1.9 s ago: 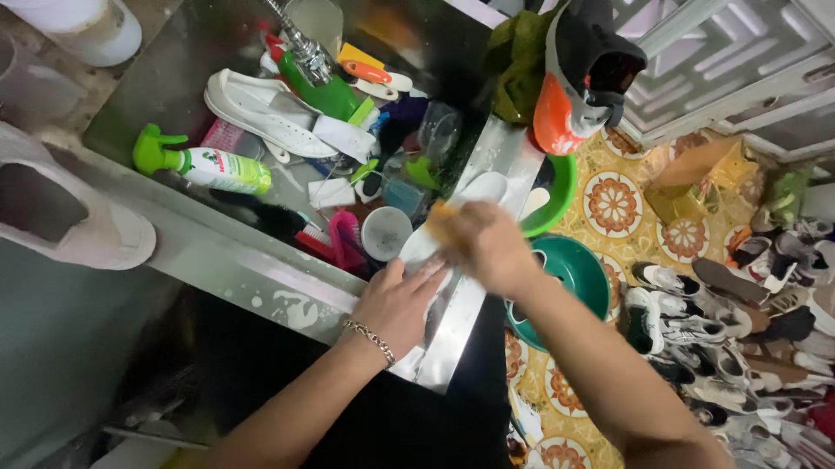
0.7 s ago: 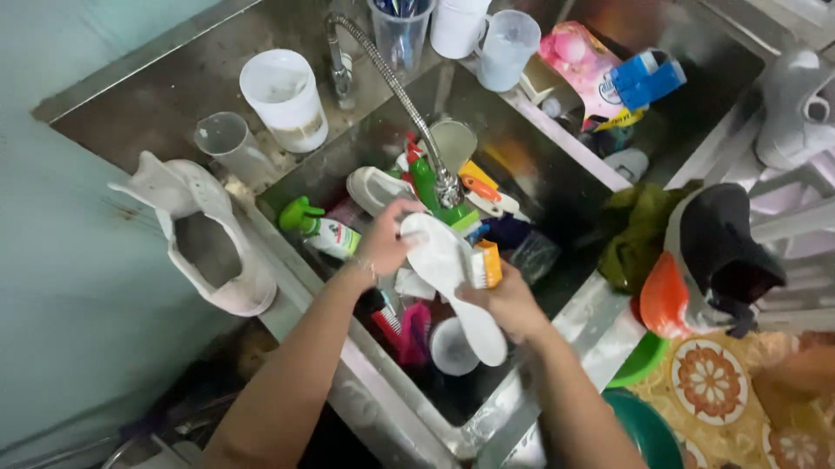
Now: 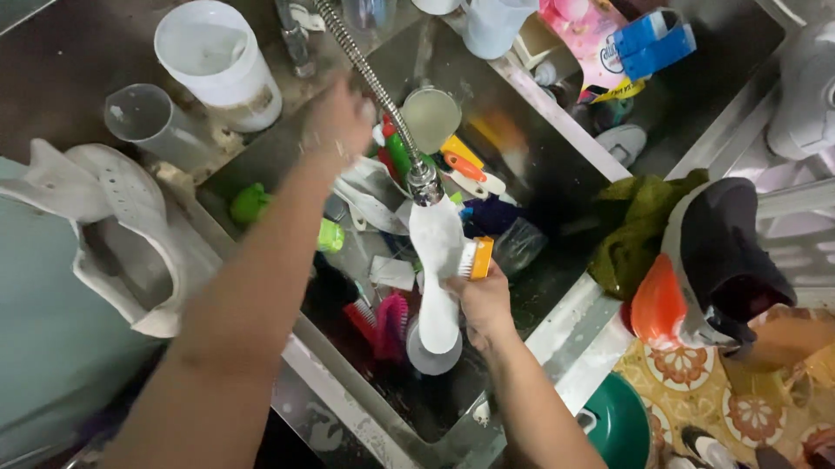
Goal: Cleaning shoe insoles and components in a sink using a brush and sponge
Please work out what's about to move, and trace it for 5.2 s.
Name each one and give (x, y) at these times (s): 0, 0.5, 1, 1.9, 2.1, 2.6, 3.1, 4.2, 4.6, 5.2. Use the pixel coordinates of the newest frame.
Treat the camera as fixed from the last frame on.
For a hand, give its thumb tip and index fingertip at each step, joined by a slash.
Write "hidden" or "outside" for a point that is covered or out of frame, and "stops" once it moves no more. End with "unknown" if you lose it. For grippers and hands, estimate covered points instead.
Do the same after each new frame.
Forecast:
white shoe insole: (438, 271) (436, 253) (440, 216) (492, 169) (498, 169) (481, 204) (459, 314) (480, 394) (463, 401) (471, 387)
orange scrub brush: (478, 258) (473, 252) (482, 210) (531, 200) (534, 198) (535, 216) (525, 329) (515, 374) (492, 392) (498, 371)
left hand: (365, 104)/(350, 84) (428, 201)/(425, 191) (427, 180)/(431, 146) (472, 194)/(461, 188) (452, 208)/(434, 198) (477, 275)/(490, 234) (460, 360)/(454, 282) (482, 411)/(487, 367) (485, 414)/(474, 367) (490, 414)/(472, 362)
right hand: (442, 284)/(456, 258) (440, 277)/(457, 255) (446, 238)/(461, 211) (474, 191)/(503, 186) (480, 187)/(506, 185) (489, 214)/(509, 217) (464, 338)/(487, 323) (511, 394)/(509, 385) (488, 415)/(493, 401) (508, 397)/(502, 379)

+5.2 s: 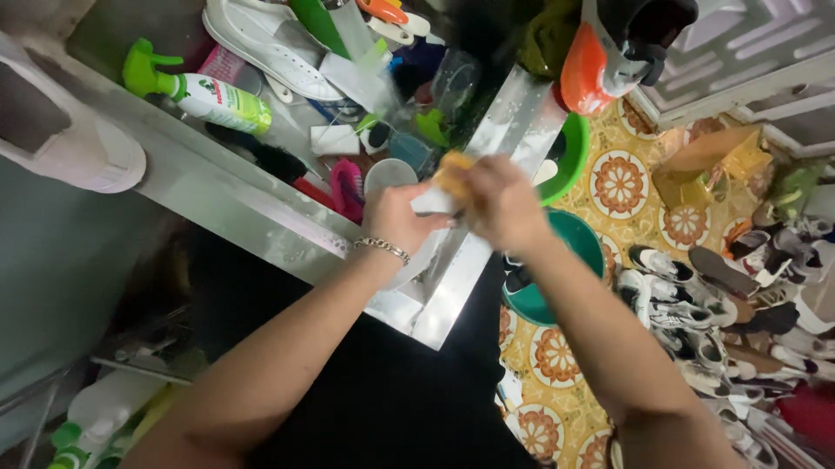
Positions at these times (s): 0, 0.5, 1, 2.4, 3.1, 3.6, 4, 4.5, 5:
white shoe insole: (434, 208) (427, 218) (439, 204) (433, 207) (440, 205) (424, 233) (433, 213) stops
orange scrub brush: (453, 175) (443, 185) (477, 167) (458, 177) (485, 168) (436, 193) (465, 169) (481, 163) (467, 183)
left hand: (456, 223)/(431, 189) (447, 220)/(432, 196) (451, 221)/(425, 188) (454, 222)/(428, 191) (450, 225)/(428, 191) (436, 216)/(424, 176) (439, 223)/(410, 162) stops
right hand: (466, 195)/(458, 180) (448, 206)/(449, 199) (478, 194)/(483, 183) (469, 206)/(464, 193) (482, 198)/(478, 179) (435, 222)/(438, 201) (463, 189)/(466, 172) (472, 182)/(480, 170) (466, 211)/(471, 198)

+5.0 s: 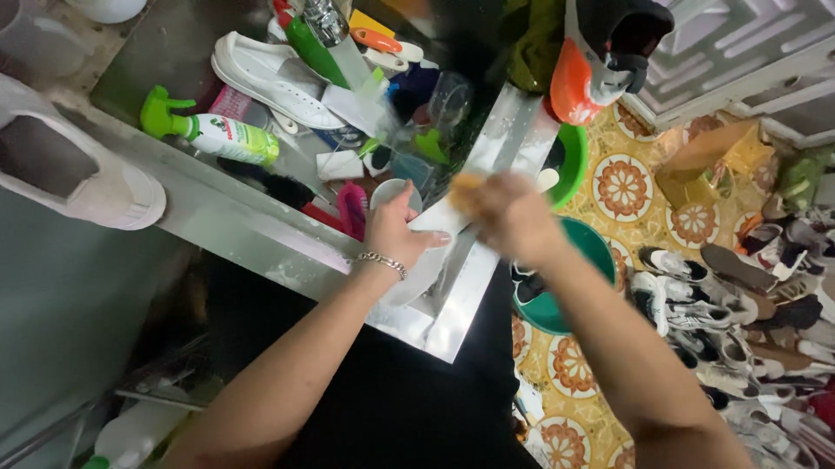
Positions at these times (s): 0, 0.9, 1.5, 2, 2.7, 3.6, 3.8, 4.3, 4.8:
white shoe insole: (437, 224) (366, 163) (371, 96) (380, 106) (394, 115) (381, 140) (387, 134) (384, 157) (380, 154)
orange scrub brush: (467, 195) (482, 126) (428, 120) (435, 122) (515, 93) (412, 69) (411, 56) (391, 73) (388, 71)
left hand: (443, 237)/(408, 180) (374, 158)/(357, 158) (376, 92)/(370, 84) (379, 92)/(370, 91) (336, 137)/(334, 107) (401, 103)/(392, 105) (408, 93)/(399, 104) (401, 104)/(396, 112) (397, 103)/(391, 112)
right hand: (469, 222)/(472, 210) (475, 133)/(491, 101) (400, 126)/(419, 128) (401, 151)/(414, 139) (469, 87)/(495, 87) (402, 76)/(416, 50) (404, 65)/(406, 42) (385, 94)/(386, 75) (382, 89)/(380, 71)

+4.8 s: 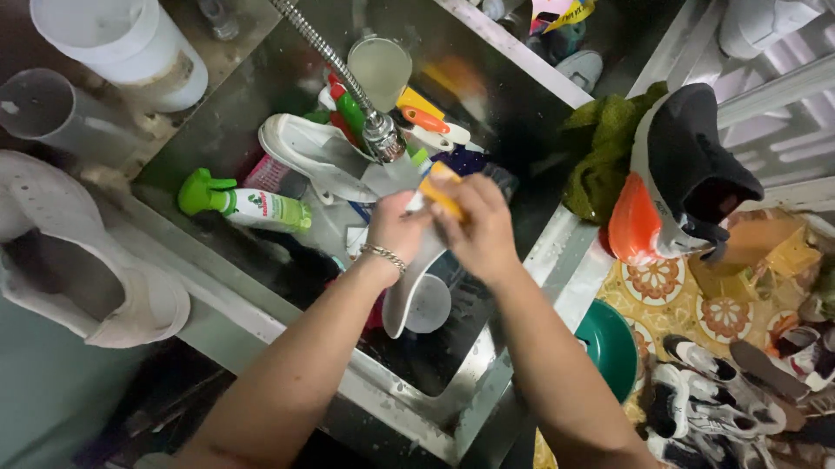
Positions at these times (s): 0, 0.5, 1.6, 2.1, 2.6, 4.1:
white shoe insole: (417, 255) (421, 238) (415, 235) (404, 215) (415, 220) (390, 195)
orange scrub brush: (442, 189) (464, 183) (456, 194) (477, 184) (467, 196) (423, 258)
left hand: (444, 207)/(436, 213) (420, 202)/(423, 199) (427, 191)/(421, 209) (410, 185)/(401, 179) (424, 195)/(416, 185) (387, 196)/(418, 202)
right hand: (433, 206)/(435, 188) (455, 197)/(457, 178) (453, 211)/(451, 195) (468, 189)/(480, 160) (428, 217)/(437, 223) (419, 270)/(424, 247)

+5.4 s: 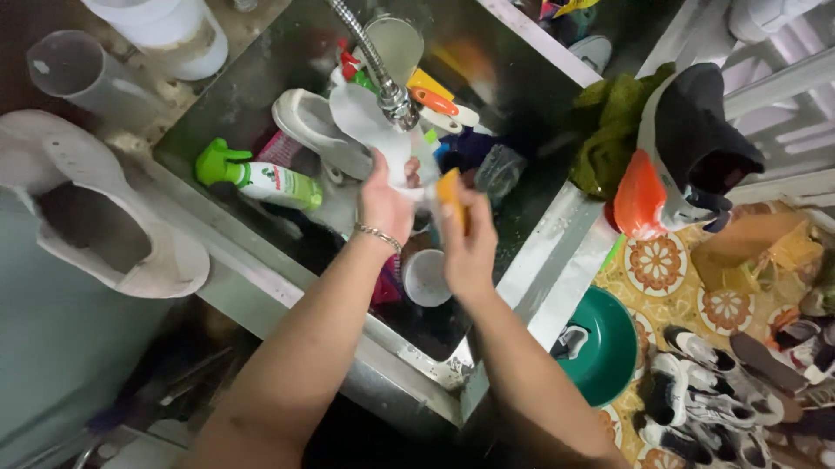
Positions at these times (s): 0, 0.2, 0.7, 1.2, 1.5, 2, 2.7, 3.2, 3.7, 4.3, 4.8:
white shoe insole: (381, 141) (370, 130) (392, 156) (413, 147) (400, 139) (426, 143) (425, 139) (418, 139) (420, 144) (413, 134) (424, 121)
orange scrub brush: (451, 199) (448, 207) (441, 202) (431, 195) (423, 186) (452, 184) (447, 183) (435, 196) (451, 172) (455, 195) (464, 176)
left hand: (369, 138)/(406, 149) (354, 137)/(395, 148) (371, 139)/(415, 144) (412, 149)/(436, 165) (399, 138)/(423, 151) (441, 141)/(462, 161) (424, 134)/(454, 151) (415, 134)/(430, 142) (411, 127)/(444, 131) (405, 124)/(439, 119) (452, 162)/(441, 152)
right hand: (451, 203)/(453, 195) (447, 218)/(453, 211) (418, 290)/(425, 286) (426, 197)/(431, 176) (413, 190)/(419, 176) (446, 182)/(450, 172) (445, 184)/(447, 178) (427, 203)/(433, 198) (442, 175)/(449, 169) (453, 201)/(456, 188) (435, 136)/(425, 149)

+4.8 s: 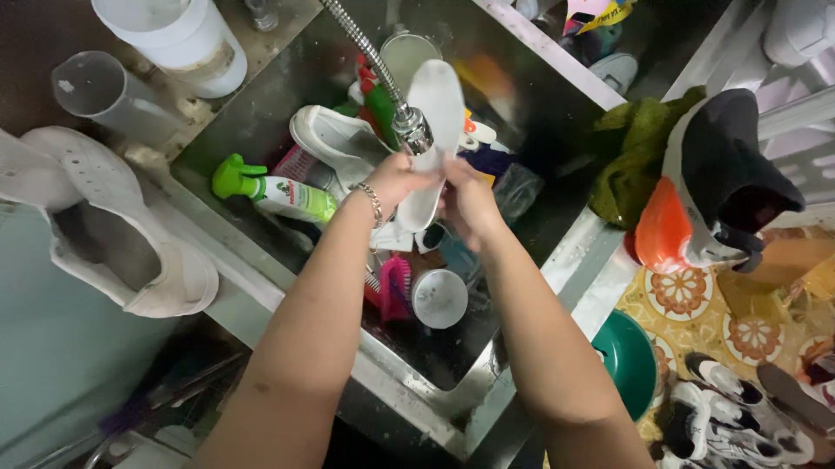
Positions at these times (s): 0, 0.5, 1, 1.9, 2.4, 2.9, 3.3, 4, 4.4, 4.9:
white shoe insole: (432, 143) (424, 216) (448, 180) (463, 245) (470, 220) (474, 203) (481, 197) (532, 166) (536, 167) (570, 162)
white sneaker with tan sole: (341, 146) (341, 146) (347, 143) (445, 183) (458, 166) (468, 159) (470, 154) (496, 147) (496, 152) (533, 145)
white sneaker with raised tongue: (115, 225) (115, 225) (115, 225) (115, 225) (115, 225) (115, 225) (115, 225) (115, 225) (106, 222) (388, 261)
left hand: (460, 185)/(449, 173) (436, 180)/(415, 177) (359, 169)/(361, 166) (422, 175)/(423, 164) (456, 178)/(447, 165) (447, 126)/(431, 146) (442, 141)/(430, 148) (380, 147)/(380, 151) (169, 191)/(93, 181) (357, 296)/(349, 254)
right hand: (443, 158)/(433, 170) (437, 165)/(425, 173) (448, 165)/(468, 150) (427, 179)/(462, 200) (442, 175)/(459, 197) (443, 165)/(462, 175) (455, 158)/(472, 168) (480, 168)/(504, 183) (476, 174)/(501, 180) (510, 166)/(532, 176)

